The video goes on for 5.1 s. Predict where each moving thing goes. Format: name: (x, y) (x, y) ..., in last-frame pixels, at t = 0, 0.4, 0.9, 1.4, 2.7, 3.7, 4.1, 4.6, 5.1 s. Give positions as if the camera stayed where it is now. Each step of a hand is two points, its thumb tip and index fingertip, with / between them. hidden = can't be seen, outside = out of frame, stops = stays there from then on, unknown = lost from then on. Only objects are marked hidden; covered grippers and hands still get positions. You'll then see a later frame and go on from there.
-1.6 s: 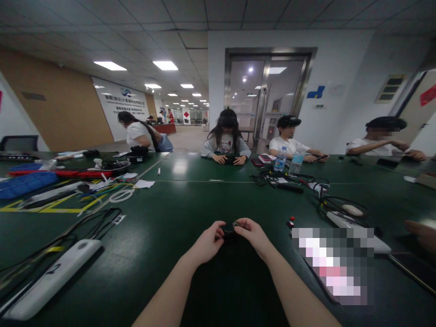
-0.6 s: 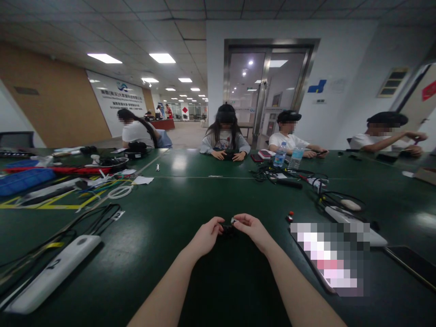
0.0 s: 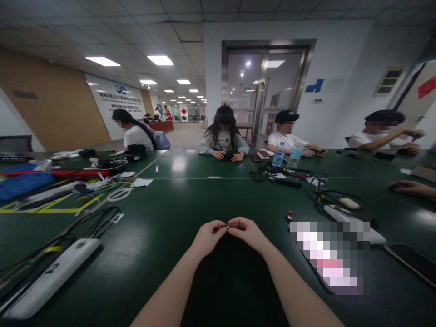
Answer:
small black plastic device: (227, 230) (214, 227) (138, 236) (139, 235) (141, 236) (141, 233) stops
small silver and black insert: (227, 225) (217, 225) hidden hidden hidden hidden hidden hidden hidden
left hand: (226, 229)/(228, 228) (214, 226)/(215, 227) (131, 232)/(131, 234) (136, 234)/(135, 237) (134, 236)/(138, 241) (138, 233)/(139, 233) (139, 235)/(140, 234) stops
right hand: (231, 231)/(228, 224) (236, 221)/(234, 218) stops

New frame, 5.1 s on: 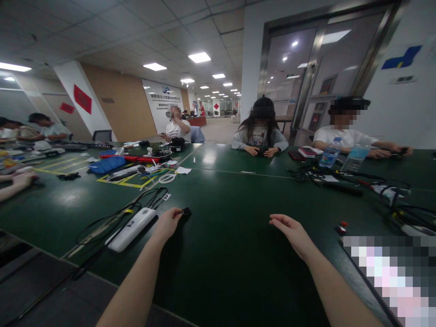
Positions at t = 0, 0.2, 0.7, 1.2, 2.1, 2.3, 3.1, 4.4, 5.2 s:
small black plastic device: (186, 213) (186, 212) (186, 213) (186, 212) (186, 212) (187, 213) (186, 211) (262, 225) (257, 223)
left hand: (181, 215)/(183, 213) (180, 214)/(182, 213) (182, 214)/(182, 213) (181, 215)/(182, 214) (183, 214)/(182, 215) (184, 215)/(183, 215) (182, 214)/(183, 214) (247, 230)/(257, 216) (247, 229)/(257, 215)
right hand: (275, 220)/(270, 217) (275, 220)/(271, 217) (274, 220)/(270, 217) (274, 220)/(270, 217) (274, 221)/(270, 217) (274, 220)/(270, 217) (274, 220)/(270, 217) (268, 234)/(261, 222) (262, 230)/(259, 225)

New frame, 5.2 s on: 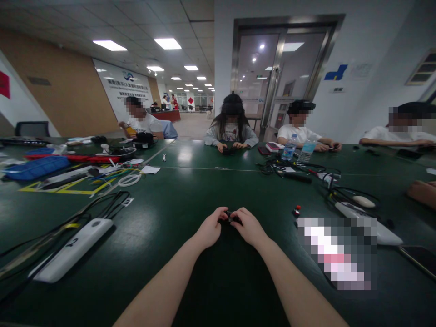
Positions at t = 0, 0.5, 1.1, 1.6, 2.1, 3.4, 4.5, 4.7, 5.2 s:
small black plastic device: (228, 217) (228, 217) (230, 217) (232, 218) (233, 217) (154, 220) stops
small silver and black insert: (230, 215) (230, 215) (251, 202) (249, 203) (235, 211) hidden hidden hidden hidden
left hand: (219, 224)/(228, 209) (222, 224)/(228, 208) (224, 224)/(228, 209) (224, 221)/(230, 211) (228, 211)/(231, 210) (146, 217)/(147, 219) (153, 222)/(152, 225) stops
right hand: (233, 223)/(230, 219) (232, 222)/(230, 219) (254, 202)/(252, 201) (253, 204)/(248, 202) (239, 214)/(236, 209) (244, 212)/(240, 208) stops

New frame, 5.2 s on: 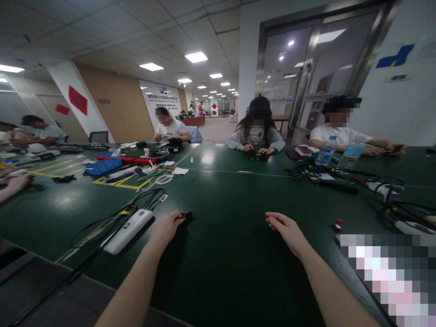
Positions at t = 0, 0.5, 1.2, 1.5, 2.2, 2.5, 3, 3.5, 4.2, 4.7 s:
small black plastic device: (187, 217) (186, 216) (187, 216) (188, 214) (190, 214) (189, 213) (191, 212) (241, 217) (257, 227) (256, 227)
left hand: (182, 220)/(182, 221) (184, 221)/(182, 221) (183, 221)/(183, 220) (181, 222)/(184, 214) (181, 217)/(188, 214) (181, 217)/(186, 211) (188, 217)/(189, 209) (240, 225)/(241, 211) (256, 234)/(259, 218) (255, 232)/(258, 218)
right hand: (271, 219)/(266, 214) (271, 219)/(266, 214) (271, 219)/(266, 214) (271, 218)/(266, 214) (271, 218)/(266, 214) (271, 219)/(266, 214) (271, 219)/(267, 214) (271, 218)/(266, 214) (262, 233)/(258, 228) (261, 231)/(258, 226)

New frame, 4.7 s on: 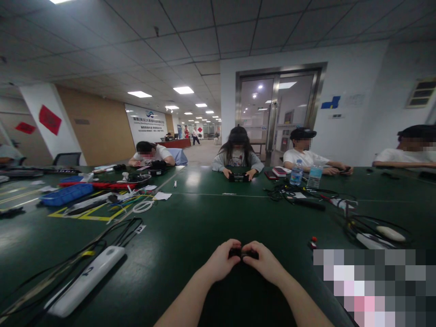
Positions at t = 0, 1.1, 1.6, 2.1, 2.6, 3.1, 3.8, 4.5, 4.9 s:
small black plastic device: (240, 253) (238, 253) (239, 252) (238, 251) (234, 255) (239, 256) (147, 250) (156, 249) (154, 254)
small silver and black insert: hidden (256, 234) (250, 240) (244, 248) (238, 254) (241, 257) (150, 245) (158, 243) (154, 239)
left hand: (239, 259)/(241, 244) (237, 261)/(241, 243) (239, 260)/(243, 246) (241, 257)/(244, 244) (238, 265)/(242, 249) (241, 260)/(244, 257) (153, 248)/(151, 247) (160, 247)/(158, 242) (156, 241)/(152, 242)
right hand: (244, 258)/(241, 253) (257, 238)/(255, 232) (253, 244)/(249, 237) (245, 250)/(242, 247) (240, 256)/(238, 252) (246, 243)/(243, 247) (254, 238)/(248, 242) stops

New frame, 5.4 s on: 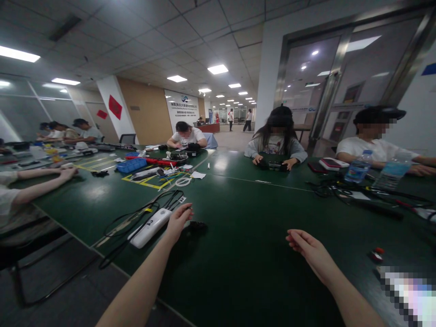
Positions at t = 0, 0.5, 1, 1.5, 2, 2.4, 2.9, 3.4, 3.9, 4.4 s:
small black plastic device: (198, 226) (201, 225) (201, 225) (202, 226) (203, 227) (202, 229) (201, 229) (202, 232) (205, 222) (206, 223)
left hand: (191, 209)/(192, 206) (198, 225)/(199, 220) (197, 227)/(199, 223) (198, 224)/(199, 221) (198, 226)/(202, 223) (198, 229)/(202, 227) (197, 228)/(201, 226) (199, 233)/(204, 230) (202, 225)/(205, 222) (202, 227)/(205, 223)

